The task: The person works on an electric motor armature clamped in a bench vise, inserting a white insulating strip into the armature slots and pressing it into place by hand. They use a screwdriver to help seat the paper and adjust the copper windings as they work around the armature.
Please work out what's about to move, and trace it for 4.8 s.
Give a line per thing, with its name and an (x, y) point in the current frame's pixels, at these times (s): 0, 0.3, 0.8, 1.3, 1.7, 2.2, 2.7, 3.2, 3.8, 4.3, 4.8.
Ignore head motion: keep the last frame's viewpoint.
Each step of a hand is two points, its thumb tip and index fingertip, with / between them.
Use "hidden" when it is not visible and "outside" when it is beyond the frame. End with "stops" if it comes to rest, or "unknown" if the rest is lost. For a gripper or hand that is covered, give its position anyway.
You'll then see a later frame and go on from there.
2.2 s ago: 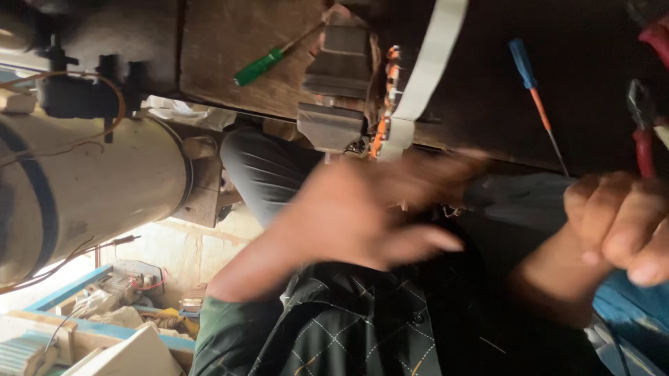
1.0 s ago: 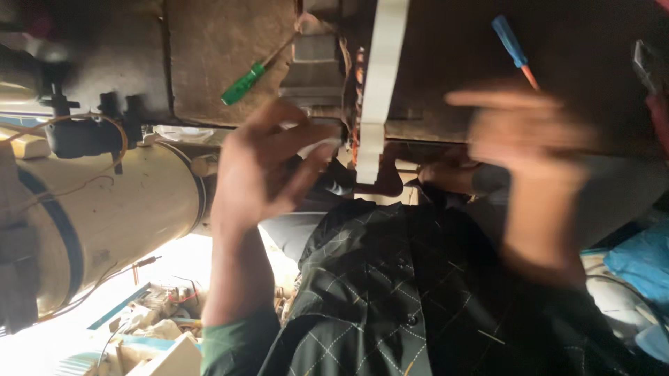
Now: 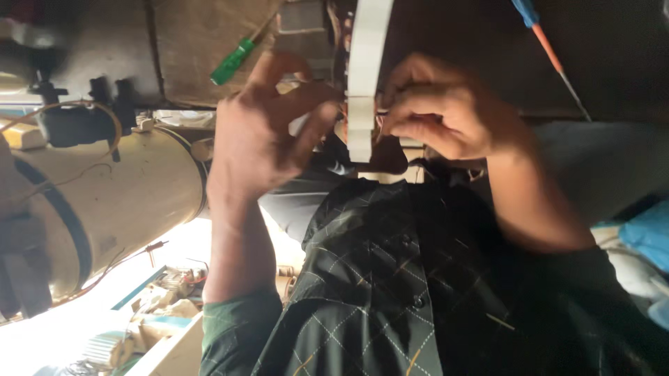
thin copper wire: hidden (393, 147) (484, 178) hidden hidden hidden hidden (402, 136) (391, 135) (393, 138) (400, 136)
left hand: (328, 143)/(326, 131) (452, 254)/(456, 222) (405, 235)/(412, 179) (384, 172)/(395, 143) (333, 137)/(334, 122) (365, 158)/(371, 143) (390, 184)/(398, 156) (448, 297)/(483, 228) (426, 245)/(444, 194) (433, 250)/(447, 217) (439, 255)/(445, 207)
right hand: (447, 150)/(424, 124) (550, 196)/(522, 188) (602, 205)/(569, 211) (567, 167)/(540, 180) (457, 142)/(445, 145) (458, 143)/(448, 140) (474, 153)/(467, 143) (519, 185)/(522, 163) (507, 167)/(482, 175) (522, 174)/(500, 168) (548, 180)/(530, 178)

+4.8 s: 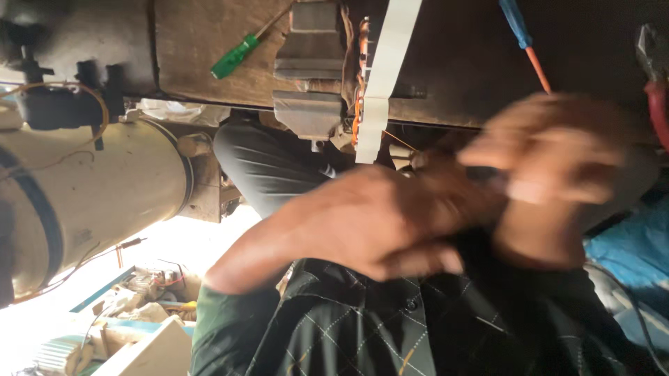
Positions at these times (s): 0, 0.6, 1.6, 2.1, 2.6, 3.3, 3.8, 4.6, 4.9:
left hand: (442, 258)/(448, 211) (454, 268)/(457, 227) (382, 173)/(380, 113) (335, 141)/(330, 120) (338, 139)/(339, 125) (367, 166)/(364, 143) (340, 144)/(338, 114) (450, 296)/(479, 226) (332, 142)/(332, 117)
right hand: (540, 191)/(523, 189) (526, 189)/(504, 188) (556, 184)/(545, 157) (479, 154)/(473, 149) (453, 141)/(445, 129) (540, 171)/(520, 165) (471, 148)/(457, 140) (528, 187)/(504, 188) (467, 156)/(450, 146)

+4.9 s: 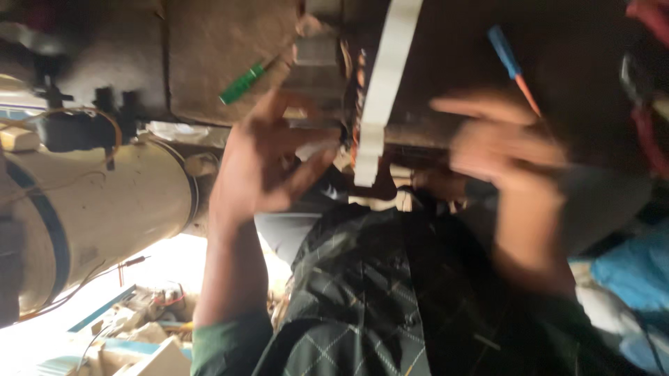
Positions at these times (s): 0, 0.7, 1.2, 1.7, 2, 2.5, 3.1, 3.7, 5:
blue and orange screwdriver: (520, 80) (520, 80) (520, 84) (581, 140) (531, 159) (515, 147) (501, 133) (542, 124) (514, 180)
left hand: (332, 165)/(332, 141) (319, 144)/(317, 120) (301, 167)/(310, 116) (296, 160)/(305, 129) (303, 162)/(312, 136) (308, 166)/(314, 140) (314, 161)/(321, 137) (338, 156)/(336, 157) (340, 182)/(339, 145)
right hand: (461, 179)/(446, 169) (532, 137)/(519, 131) (533, 123)/(539, 109) (548, 141)/(562, 134) (463, 146)/(475, 135) (450, 138)/(463, 127) (437, 126)/(450, 117) (495, 125)/(526, 101) (482, 177)/(478, 168)

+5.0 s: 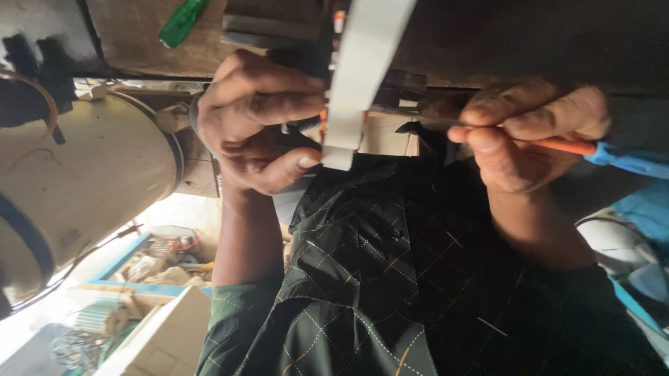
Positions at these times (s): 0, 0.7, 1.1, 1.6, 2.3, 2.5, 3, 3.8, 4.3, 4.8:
blue and orange screwdriver: (565, 146) (510, 134) (504, 134) hidden hidden hidden hidden outside stops
left hand: (324, 156)/(319, 104) (313, 151)/(295, 114) (310, 148)/(295, 105) (356, 110)/(356, 67) (370, 100)/(387, 46) (367, 113)/(380, 54) (419, 158)/(433, 120) (403, 220)/(399, 180) (337, 186)/(335, 130) (327, 160)/(333, 125)
right hand: (513, 133)/(509, 121) (427, 141)/(441, 125) (430, 132)/(462, 121) (394, 110)/(406, 94) (421, 88)/(428, 69) (437, 97)/(443, 81) (511, 119)/(517, 103) (618, 178)/(648, 144) (561, 156)/(586, 99) (534, 153)/(548, 107)

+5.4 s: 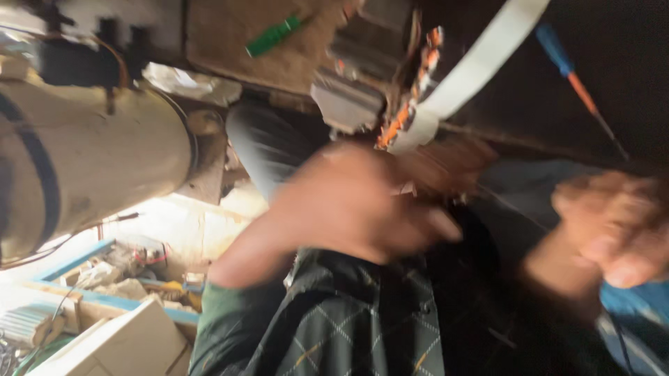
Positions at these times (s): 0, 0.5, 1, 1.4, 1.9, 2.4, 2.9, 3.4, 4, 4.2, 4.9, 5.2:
thin copper wire: (517, 209) (513, 214) (514, 212) hidden hidden hidden hidden hidden (455, 159) hidden hidden hidden
left hand: (438, 256)/(424, 236) (432, 233)/(446, 178) (454, 222)/(453, 169) (383, 140)/(380, 120) (392, 129)/(393, 109) (387, 136)/(392, 108) (377, 136)/(377, 119) (382, 132)/(385, 113) (397, 151)/(413, 112) (518, 307)/(547, 283) (443, 167)/(427, 153) (502, 297)/(524, 250)
right hand: (575, 220)/(580, 194) (562, 219)/(557, 199) (579, 219)/(561, 204) (522, 186)/(501, 176) (498, 181)/(481, 173) (485, 179)/(476, 165) (478, 180)/(476, 160) (485, 184)/(496, 160) (522, 193)/(557, 166) (481, 225)/(491, 203) (451, 158)/(454, 136) (517, 156)/(529, 130)

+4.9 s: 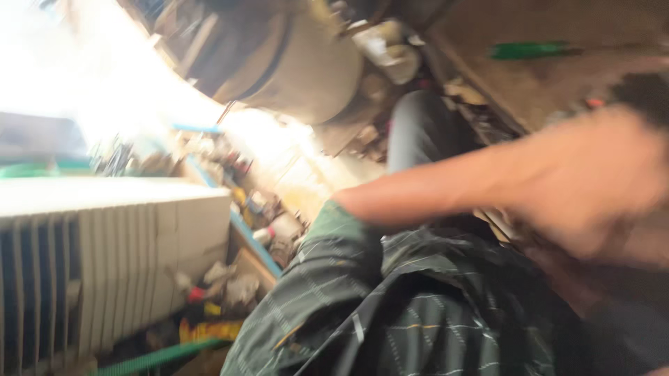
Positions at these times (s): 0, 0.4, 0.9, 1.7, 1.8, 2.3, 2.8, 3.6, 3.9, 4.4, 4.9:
thin copper wire: hidden hidden (664, 359) hidden hidden hidden hidden (603, 256) hidden hidden hidden
left hand: (618, 264)/(604, 241) outside (627, 369)/outside (568, 185)/(572, 184) (581, 175)/(603, 161) (552, 175)/(560, 167) (568, 195)/(573, 188) outside (563, 181)/(555, 164) (578, 195)/(573, 182) (585, 222)/(567, 202)
right hand: (614, 262)/(642, 244) outside outside (613, 265)/(612, 246) outside (648, 294)/(649, 269) (639, 277)/(643, 256) outside (627, 265)/(627, 249) (618, 264)/(613, 248) (613, 278)/(607, 264)

